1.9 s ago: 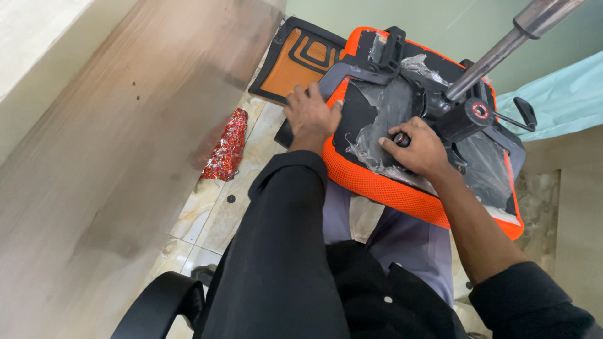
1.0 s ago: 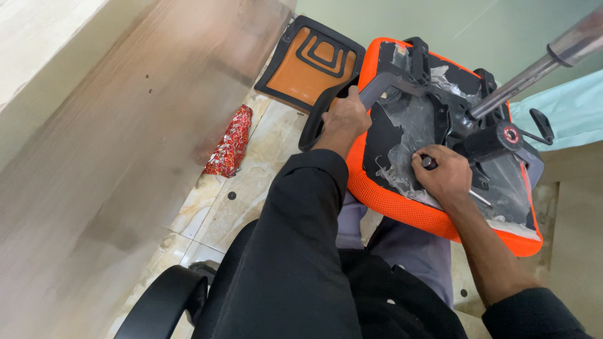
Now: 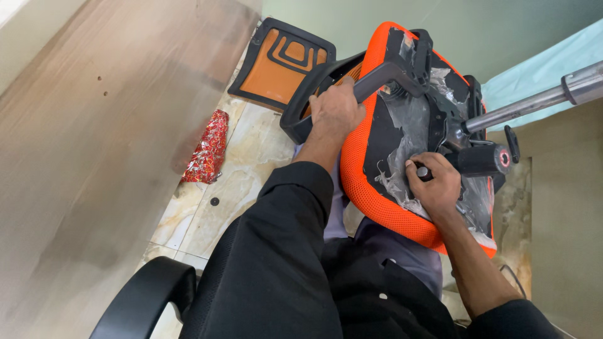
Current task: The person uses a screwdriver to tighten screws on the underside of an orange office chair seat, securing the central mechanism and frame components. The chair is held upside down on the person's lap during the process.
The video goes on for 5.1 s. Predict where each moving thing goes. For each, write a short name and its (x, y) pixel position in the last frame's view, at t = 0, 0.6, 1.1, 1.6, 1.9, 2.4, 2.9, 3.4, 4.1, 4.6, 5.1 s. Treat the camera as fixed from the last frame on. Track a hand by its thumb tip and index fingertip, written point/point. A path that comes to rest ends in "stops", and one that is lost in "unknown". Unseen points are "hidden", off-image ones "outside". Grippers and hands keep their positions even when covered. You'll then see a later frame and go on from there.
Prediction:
orange office chair: (416, 137) (420, 135) (424, 130) (423, 138) (424, 136) (428, 135) (427, 134) (427, 140) (428, 134) (428, 132) (423, 128)
red and black screwdriver: (431, 179) (429, 179) (443, 148) (472, 89) (484, 72) (487, 78) (489, 78) (487, 73) (483, 53) (485, 59) (478, 136)
left hand: (359, 108)/(348, 87) (382, 90)/(351, 69) (394, 68)/(390, 52) (382, 97)/(399, 72) (391, 93)/(402, 76) (402, 89)/(409, 72) (405, 91)/(414, 69) (404, 90)/(407, 72) (403, 78)/(405, 67) (405, 79)/(407, 70) (378, 92)/(377, 58)
right hand: (410, 163)/(413, 159) (407, 163)/(412, 157) (421, 138)/(428, 136) (483, 76)/(511, 62) (513, 54)/(542, 53) (519, 62)/(542, 61) (518, 58)/(538, 61) (514, 51)/(533, 53) (504, 46)/(536, 23) (511, 51)/(540, 34) (455, 137)/(478, 126)

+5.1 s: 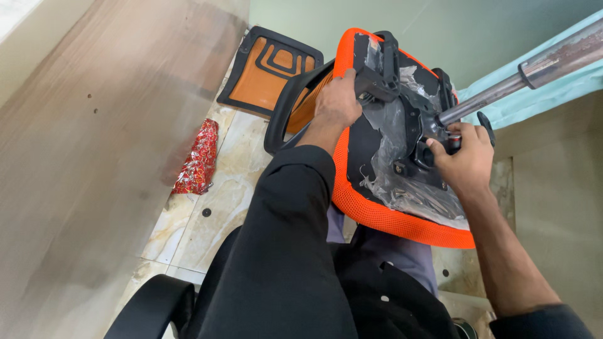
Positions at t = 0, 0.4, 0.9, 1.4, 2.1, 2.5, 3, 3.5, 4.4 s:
orange office chair: (400, 137) (398, 137) (402, 139) (399, 141) (391, 141) (390, 140) (392, 145) (384, 142) (355, 151)
red and black screwdriver: (452, 142) (431, 150) (499, 172) (501, 171) (482, 178) (487, 175) (494, 187) (493, 174) (428, 206)
left hand: (356, 106)/(352, 74) (361, 101)/(350, 83) (356, 105)/(348, 85) (367, 98)/(349, 88) (352, 141)/(354, 132) (346, 145)/(352, 133) (349, 152)/(355, 134) (357, 150)/(347, 139) (362, 172)/(361, 158)
right hand: (431, 145)/(451, 133) (416, 158)/(434, 141) (501, 120)/(522, 122) (474, 119)/(495, 133) (458, 133)/(473, 133) (455, 135)/(479, 127) (462, 155)/(475, 141) (465, 140)/(476, 124) (440, 179)/(445, 177)

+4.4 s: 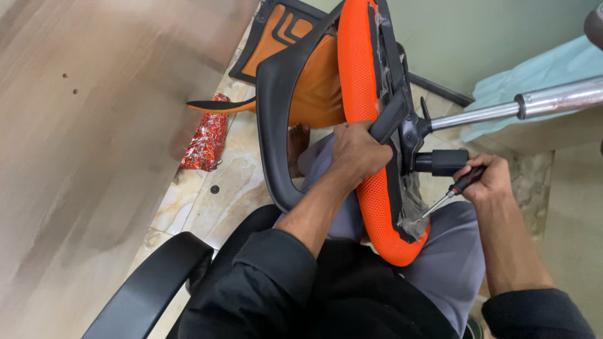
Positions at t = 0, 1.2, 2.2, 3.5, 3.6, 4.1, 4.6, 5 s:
orange office chair: (377, 127) (385, 111) (394, 136) (388, 151) (388, 148) (391, 153) (395, 150) (395, 167)
red and black screwdriver: (458, 187) (441, 177) (425, 199) (432, 148) (429, 156) (429, 152) (433, 154) hidden
left hand: (380, 155)/(381, 138) (416, 145)/(400, 135) (426, 145)/(418, 143) (413, 176)/(399, 175) (407, 170)/(396, 160) (366, 108)/(337, 85) (374, 110)/(349, 120) (379, 151)/(342, 145)
right hand: (475, 158)/(481, 156) (452, 154)/(450, 150) (428, 183)/(421, 181) (415, 141)/(411, 145) (417, 142)/(415, 146) (422, 144)/(420, 142) (426, 144)/(422, 147) (435, 112)/(421, 117)

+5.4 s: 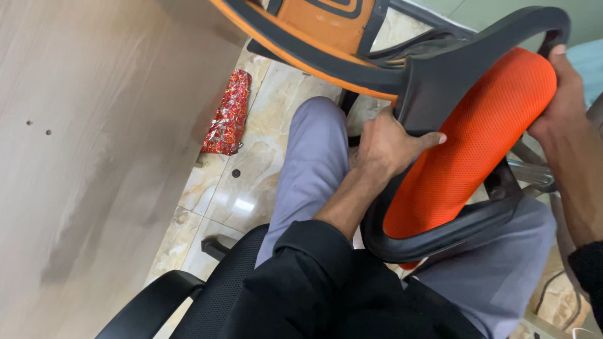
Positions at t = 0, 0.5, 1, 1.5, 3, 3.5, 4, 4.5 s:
orange office chair: (462, 141) (492, 115) (490, 101) (489, 106) (475, 91) (479, 93) (476, 92) (478, 86)
left hand: (439, 142)/(399, 114) (396, 149)/(378, 122) (380, 146)/(370, 129) (427, 137)/(432, 133) (428, 154)/(426, 119) (429, 153)/(430, 116) (427, 153)/(427, 122) (428, 155)/(427, 116)
right hand: (563, 51)/(524, 55) (579, 138)/(538, 115) (553, 138)/(524, 132) (523, 155)/(516, 150) (452, 192)/(449, 191) (448, 189)/(444, 184) (464, 184)/(466, 185) (466, 178)/(467, 171)

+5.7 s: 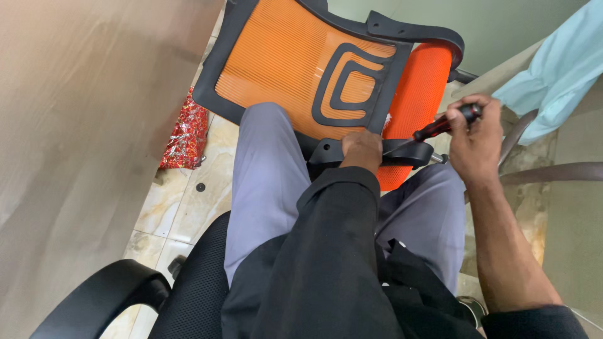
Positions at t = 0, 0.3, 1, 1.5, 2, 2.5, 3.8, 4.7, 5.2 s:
orange office chair: (403, 108) (400, 99) (396, 108) (396, 113) (397, 97) (398, 115) (385, 104) stops
red and black screwdriver: (434, 129) (440, 116) (443, 121) (424, 125) (427, 111) (452, 109) (381, 124) (379, 127) (380, 133)
left hand: (377, 156)/(375, 146) (402, 142)/(408, 131) (355, 158)/(364, 136) (360, 169)/(361, 147) (362, 174)/(358, 154) (361, 170)/(354, 153) (362, 163)/(350, 155) (365, 147)/(358, 143) (367, 154)/(361, 145)
right hand: (452, 110)/(466, 103) (463, 97)/(468, 91) (467, 98)/(471, 91) (437, 104)/(442, 93) (442, 93)/(449, 80) (474, 88)/(484, 76) (362, 133)/(382, 113) (364, 125)/(388, 120) (373, 128)/(384, 121)

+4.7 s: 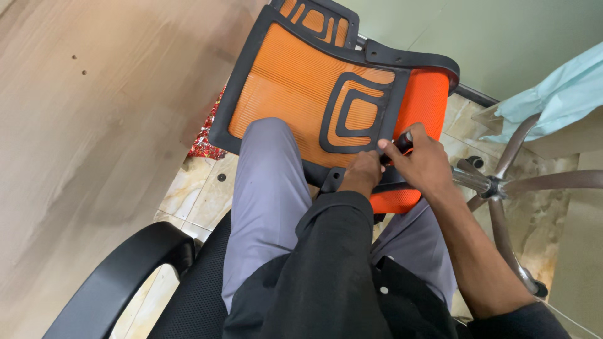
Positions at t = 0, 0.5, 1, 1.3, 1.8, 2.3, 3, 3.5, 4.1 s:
red and black screwdriver: (396, 148) (396, 155) (396, 153) (396, 152) (395, 153) (403, 156) (386, 156) (390, 157) (385, 154)
left hand: (381, 166)/(375, 161) (382, 173)/(377, 163) (382, 175)/(384, 161) (384, 169)/(387, 157) (383, 170)/(389, 158) (367, 187)/(369, 175) (380, 182)/(376, 173) (377, 175)/(371, 168) (380, 172)/(381, 159)
right hand: (381, 144)/(405, 142) (390, 149)/(401, 143) (383, 147)/(407, 148) (384, 142)/(405, 152) (382, 144)/(408, 154) (393, 149)/(413, 152) (378, 147)/(391, 149) (382, 148)/(400, 154) (374, 146)/(394, 153)

